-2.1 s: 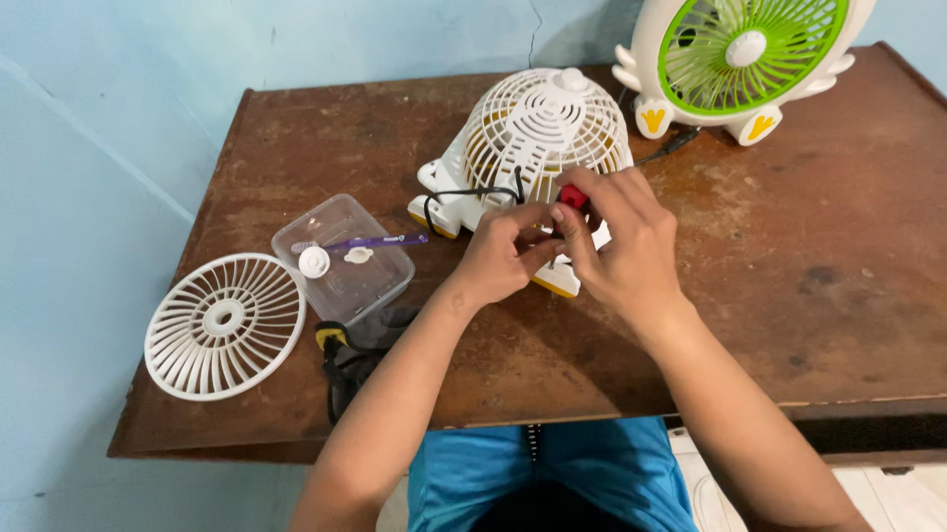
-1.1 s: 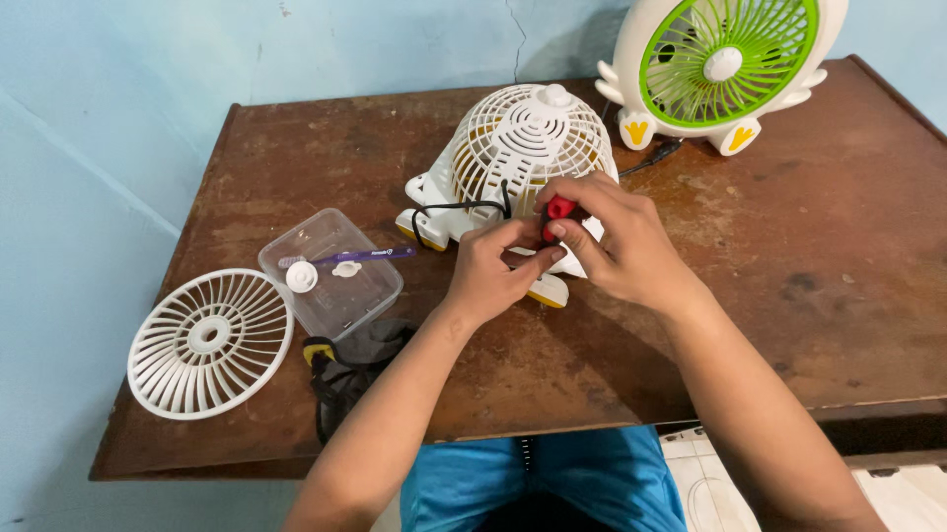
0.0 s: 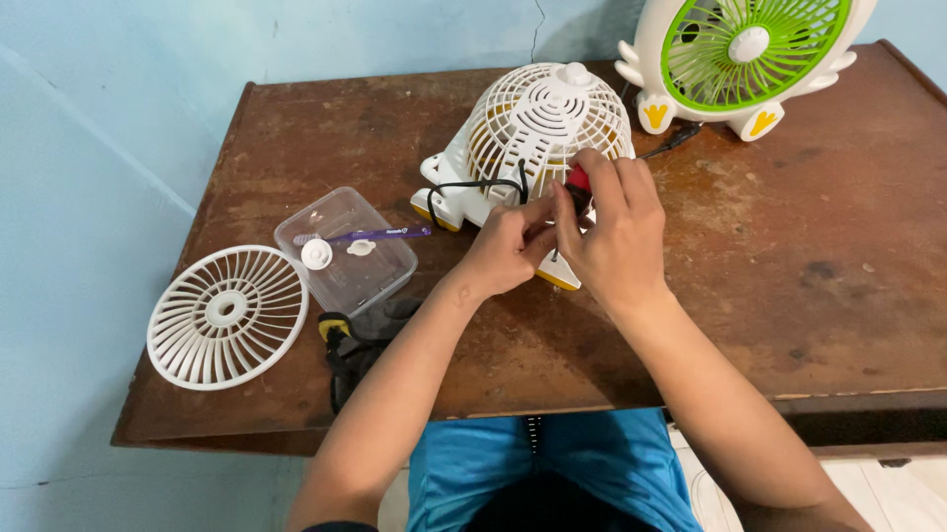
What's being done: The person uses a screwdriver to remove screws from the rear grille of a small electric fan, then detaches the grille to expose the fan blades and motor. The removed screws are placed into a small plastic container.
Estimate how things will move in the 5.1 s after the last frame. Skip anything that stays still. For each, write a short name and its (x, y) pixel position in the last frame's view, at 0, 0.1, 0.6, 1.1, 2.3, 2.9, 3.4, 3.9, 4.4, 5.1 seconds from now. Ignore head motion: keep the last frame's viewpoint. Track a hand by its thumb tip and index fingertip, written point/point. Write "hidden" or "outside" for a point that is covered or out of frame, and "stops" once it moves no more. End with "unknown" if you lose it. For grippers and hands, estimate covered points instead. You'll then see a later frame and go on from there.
white and yellow electric fan: (540, 151) (536, 149) (535, 147) (538, 145) (535, 145) (535, 151) (549, 152) (558, 160) (561, 146) (562, 161)
red and black screwdriver: (573, 195) (570, 194) (572, 202) (575, 195) (574, 195) (571, 195) (547, 181) (490, 143) (444, 151) (472, 168)
left hand: (557, 232)/(570, 205) (560, 231)/(569, 209) (574, 242)/(572, 216) (567, 233)/(575, 212) (573, 234)/(574, 210) (569, 230)/(575, 208) (553, 212)/(561, 193) (504, 172)/(511, 147) (461, 178)/(462, 155) (481, 183)/(473, 171)
right hand: (560, 187)/(578, 158) (556, 187)/(574, 155) (570, 201)/(577, 170) (557, 191)/(578, 168) (568, 196)/(582, 162) (575, 216)/(584, 159) (560, 280)/(568, 257) (617, 279)/(611, 254) (611, 237)/(616, 220) (629, 178)/(657, 148)

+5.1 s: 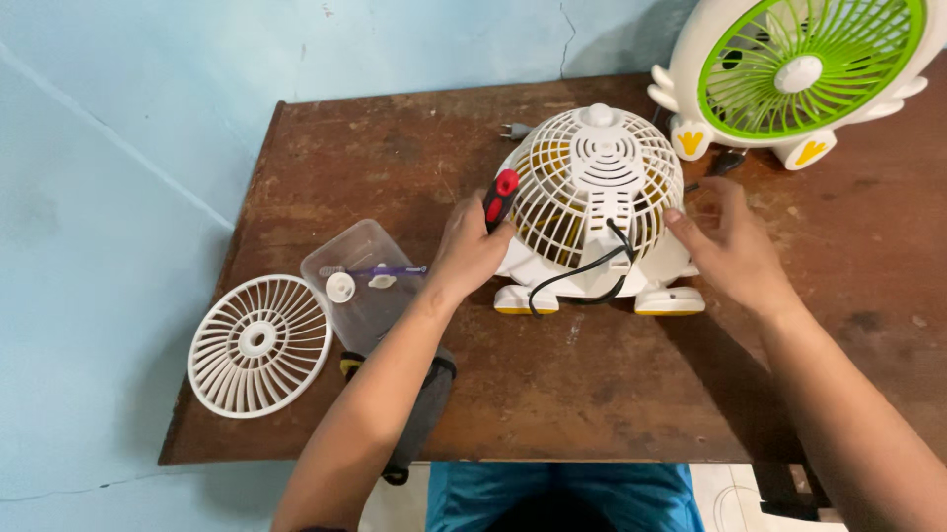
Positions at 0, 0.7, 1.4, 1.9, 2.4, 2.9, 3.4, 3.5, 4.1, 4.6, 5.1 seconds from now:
white and yellow electric fan: (596, 204) (596, 150) (598, 148) (601, 141) (632, 174) (623, 204) (627, 196) stops
red and black screwdriver: (499, 202) (488, 193) (487, 187) (463, 188) (455, 208) (453, 207) (459, 267) (467, 273) (395, 232) (404, 246) (422, 249)
left hand: (507, 219)/(500, 204) (508, 210)/(495, 158) (507, 206)/(494, 150) (488, 209)/(485, 196) (481, 237)/(491, 188) (483, 227)/(479, 225) (482, 275)/(465, 250) (476, 288)/(463, 255) (319, 275)/(314, 254) (379, 307)/(382, 296) (404, 310)/(410, 306)
right hand: (673, 218)/(708, 182) (669, 224)/(707, 122) (671, 219)/(706, 125) (676, 222)/(716, 120) (690, 275)/(750, 158) (675, 297)/(739, 191) (653, 302)/(684, 257) (534, 334)/(554, 255) (408, 233)/(415, 207) (414, 248)/(420, 221) (434, 253)/(442, 227)

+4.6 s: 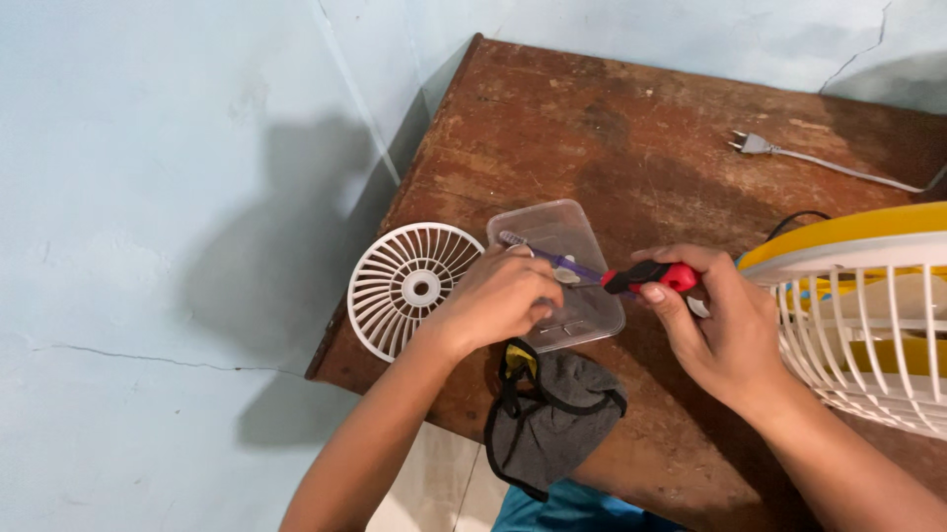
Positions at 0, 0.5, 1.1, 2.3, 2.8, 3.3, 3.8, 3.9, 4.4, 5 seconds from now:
white and yellow electric fan: (861, 310) (861, 310) (861, 310) (861, 310) (861, 310) (861, 310) outside (939, 276) (933, 246) (842, 223)
red and black screwdriver: (636, 278) (651, 285) (674, 306) (898, 486) (939, 527) (889, 515) (908, 497) (915, 495) outside outside
small metal screw: hidden hidden hidden (731, 423) (761, 449) (786, 456) (824, 421) (831, 415) (863, 386) (861, 339)
left hand: (548, 317)/(555, 307) (564, 322)/(571, 319) (557, 304)/(561, 298) (712, 422)/(726, 397) (750, 451)/(770, 432) (775, 460)/(792, 429) (781, 296)/(776, 224) (759, 271)/(768, 219) (772, 265)/(757, 227) (722, 230)/(716, 226)
right hand: (648, 284)/(669, 258) (665, 295)/(690, 270) (691, 322)/(725, 297) (937, 513)/outside outside outside/(895, 500) (915, 519)/(904, 476) (924, 518)/(910, 475) outside outside

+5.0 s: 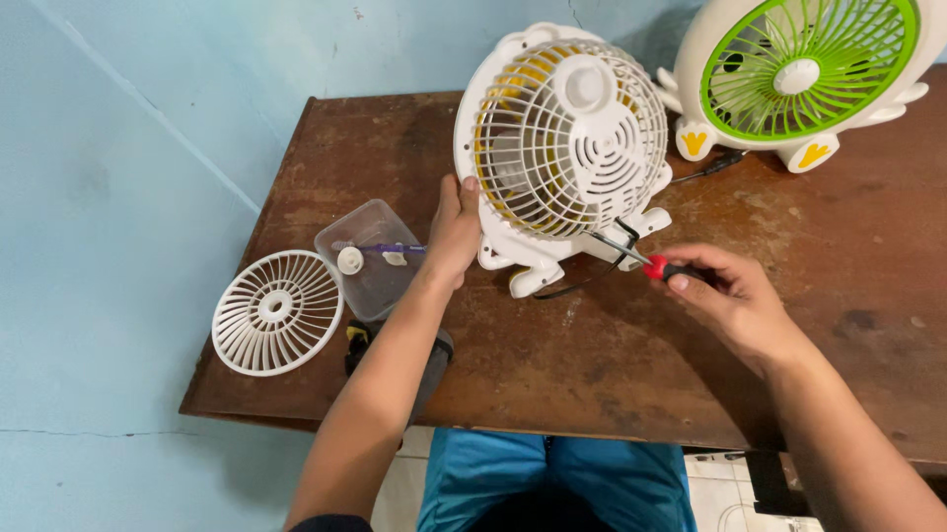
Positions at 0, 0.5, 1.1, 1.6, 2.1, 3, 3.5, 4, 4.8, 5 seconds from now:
white and yellow electric fan: (562, 155) (547, 202) (550, 206) (548, 194) stops
red and black screwdriver: (663, 270) (665, 269) (697, 280) (773, 291) (802, 285) (758, 274) (777, 212) (711, 196) (664, 204) (653, 205)
small metal screw: (592, 232) (594, 230) (624, 232) (702, 226) (713, 233) (648, 261) (653, 264) hidden hidden hidden
left hand: (471, 177)/(480, 180) (485, 239)/(492, 246) (524, 276)/(524, 286) (675, 284)/(685, 271) (667, 252)/(686, 244) (639, 261)/(645, 253) (643, 270)/(648, 250) (641, 261)/(649, 236) (643, 262)/(642, 245) (643, 263)/(634, 252)
right hand: (674, 283)/(660, 261) (674, 280)/(659, 261) (706, 291)/(692, 270) (785, 304)/(770, 283) (823, 293)/(808, 274) (785, 282)/(780, 249) (800, 206)/(799, 184) (704, 207)/(714, 174) (653, 222)/(667, 192) (634, 231)/(657, 195)

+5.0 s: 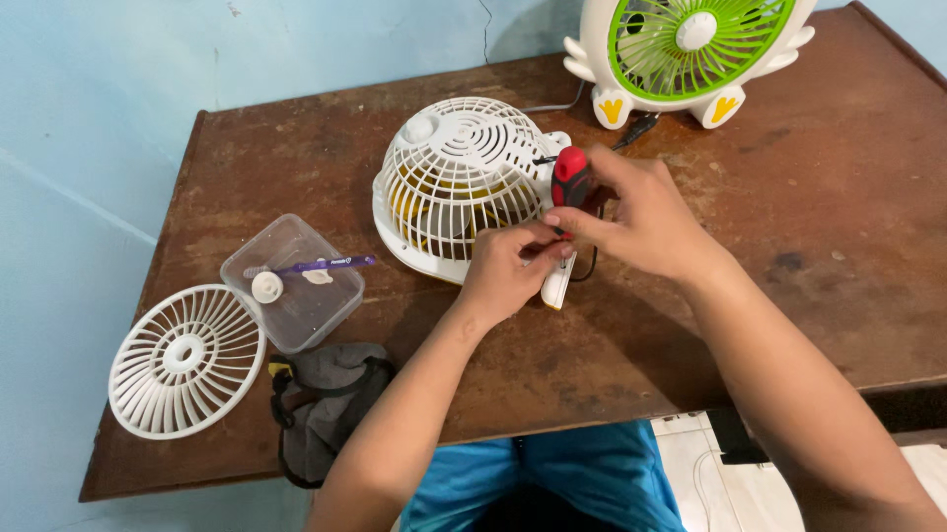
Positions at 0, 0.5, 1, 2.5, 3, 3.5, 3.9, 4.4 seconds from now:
red and black screwdriver: (568, 189) (566, 198) (559, 203) (569, 204) (582, 204) (578, 201) stops
left hand: (571, 249)/(561, 238) (567, 247)/(560, 223) (561, 238)/(562, 211) (572, 239)/(574, 145) (602, 214)/(598, 146) (599, 209)/(596, 143) (604, 206)/(587, 147) (604, 222)/(585, 153)
right hand: (553, 218)/(570, 179) (559, 195)/(560, 146) (569, 184)/(552, 156) (567, 305)/(561, 291) stops

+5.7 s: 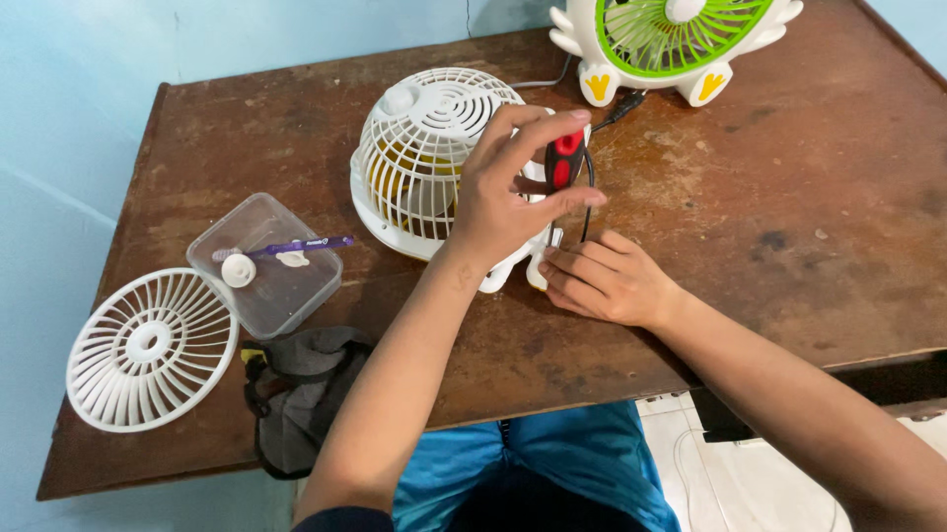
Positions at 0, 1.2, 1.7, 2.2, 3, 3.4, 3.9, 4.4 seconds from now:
left hand: (597, 194)/(580, 118) (573, 186)/(573, 111) (562, 188)/(548, 109) (570, 200)/(545, 147) (554, 266)/(535, 237) (545, 284)/(552, 256) stops
right hand: (551, 283)/(541, 265) (574, 276)/(584, 257) (594, 164)/(596, 132) (546, 154)/(567, 122) (578, 166)/(558, 116) (553, 185)/(553, 122) (566, 168)/(545, 121) (551, 156)/(562, 114)

